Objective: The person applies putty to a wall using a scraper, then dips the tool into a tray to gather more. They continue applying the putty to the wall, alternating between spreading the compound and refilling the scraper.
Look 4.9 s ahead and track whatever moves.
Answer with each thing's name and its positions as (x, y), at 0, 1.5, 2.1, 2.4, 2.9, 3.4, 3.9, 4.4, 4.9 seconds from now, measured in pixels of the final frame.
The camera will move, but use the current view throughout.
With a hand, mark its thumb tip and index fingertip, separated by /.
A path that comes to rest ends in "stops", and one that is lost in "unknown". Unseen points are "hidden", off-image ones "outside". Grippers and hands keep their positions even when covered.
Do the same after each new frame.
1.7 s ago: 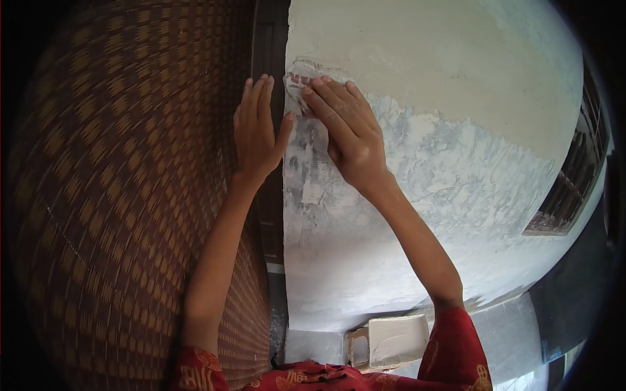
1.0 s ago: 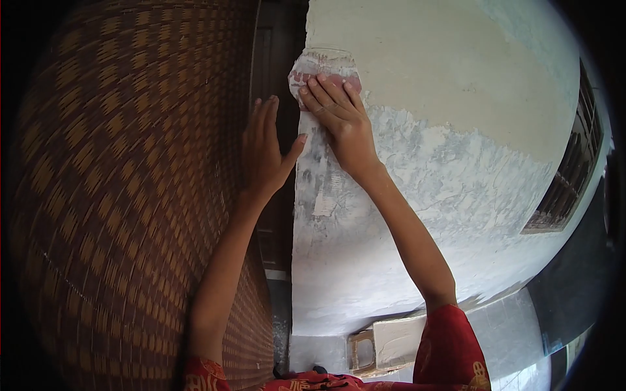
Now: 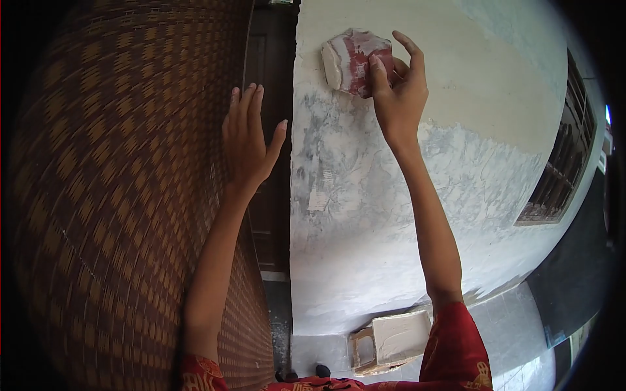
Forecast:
red plastic putty scraper: (358, 64) (378, 61) (328, 70) (361, 58) (328, 59) (360, 72) (385, 60) (348, 50) (331, 65)
right hand: (377, 61)/(390, 41) (394, 59)/(406, 40) (348, 67)/(355, 45) (377, 56)/(388, 36) (351, 54)/(359, 32) (376, 71)/(386, 52) (399, 62)/(410, 43) (365, 49)/(377, 29) (349, 63)/(361, 42)

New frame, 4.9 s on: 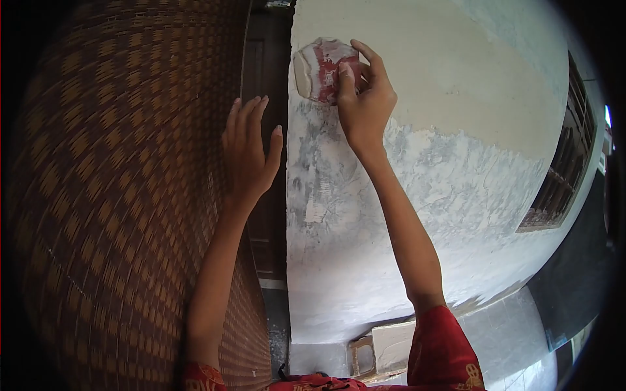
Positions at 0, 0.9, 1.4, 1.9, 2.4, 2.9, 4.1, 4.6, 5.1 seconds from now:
red plastic putty scraper: (328, 70) (380, 72) (402, 72) (358, 58) (339, 64) (333, 56) (360, 58) (359, 59) (356, 61)
right hand: (347, 68)/(359, 46) (400, 76)/(413, 61) (414, 74)/(426, 61) (379, 59)/(391, 39) (358, 62)/(372, 42) (351, 52)/(362, 29) (380, 59)/(389, 43) stops

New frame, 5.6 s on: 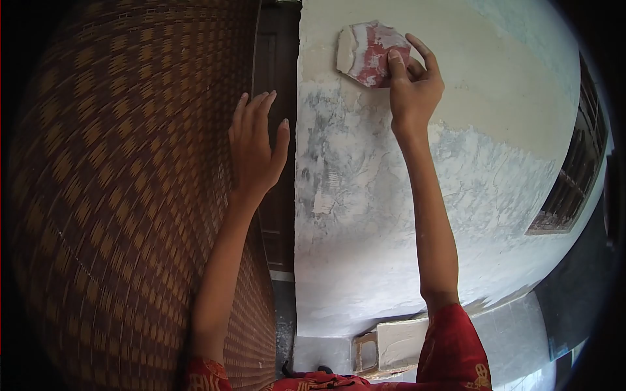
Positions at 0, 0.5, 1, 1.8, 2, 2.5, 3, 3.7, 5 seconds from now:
red plastic putty scraper: (373, 55) (403, 55) (396, 56) (340, 60) (386, 53) (397, 53) (397, 53) (337, 49) (374, 25)
right hand: (392, 54)/(404, 39) (424, 56)/(436, 44) (416, 55)/(428, 44) (358, 58)/(368, 40) (400, 53)/(411, 40) (416, 57)/(427, 45) (418, 56)/(429, 43) (356, 43)/(368, 23) (397, 20)/(401, 3)

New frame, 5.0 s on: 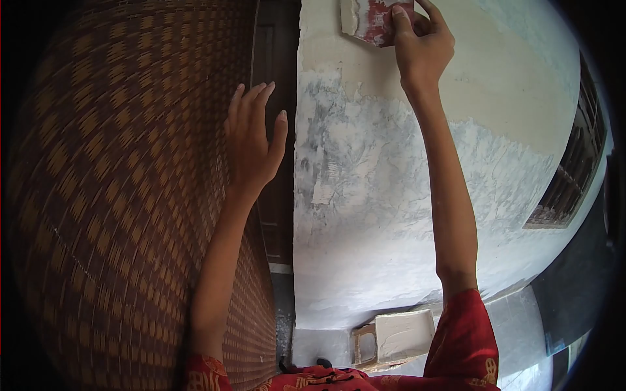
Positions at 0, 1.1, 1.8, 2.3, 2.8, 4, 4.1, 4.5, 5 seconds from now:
red plastic putty scraper: (377, 16) (332, 57) (444, 98) (534, 240) (528, 303) (440, 339) (435, 340) (426, 346) (424, 348)
left hand: (281, 114)/(271, 87) (287, 118)/(278, 89) (320, 144)/(311, 108) (438, 289)/(445, 258) (471, 333)/(476, 314) (419, 359)/(409, 354) (415, 362)/(405, 359) (411, 362)/(402, 365) (413, 356)/(407, 361)
right hand: (400, 11)/outside (349, 51)/(361, 32) (468, 103)/(488, 84) (547, 254)/(558, 231) (538, 309)/(544, 292) (445, 337)/(444, 332) (438, 339)/(437, 334) (430, 345)/(427, 342) (428, 347)/(425, 344)

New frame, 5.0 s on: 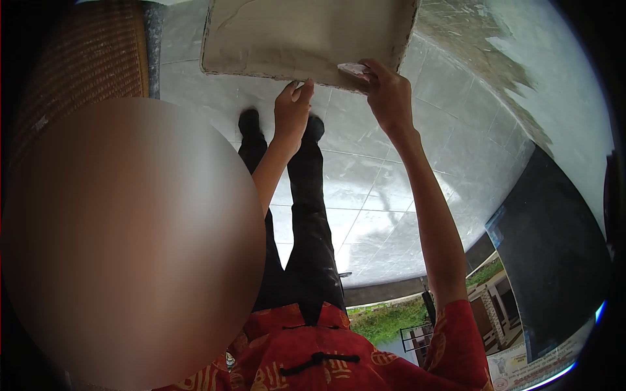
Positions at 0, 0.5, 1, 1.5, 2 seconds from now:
red plastic putty scraper: (356, 71) (350, 75) (349, 81) (344, 91) (337, 106)
right hand: (368, 75)/(362, 62) (365, 77)/(354, 64) (369, 88)/(354, 73) (369, 107)/(352, 88) (365, 121)/(347, 102)

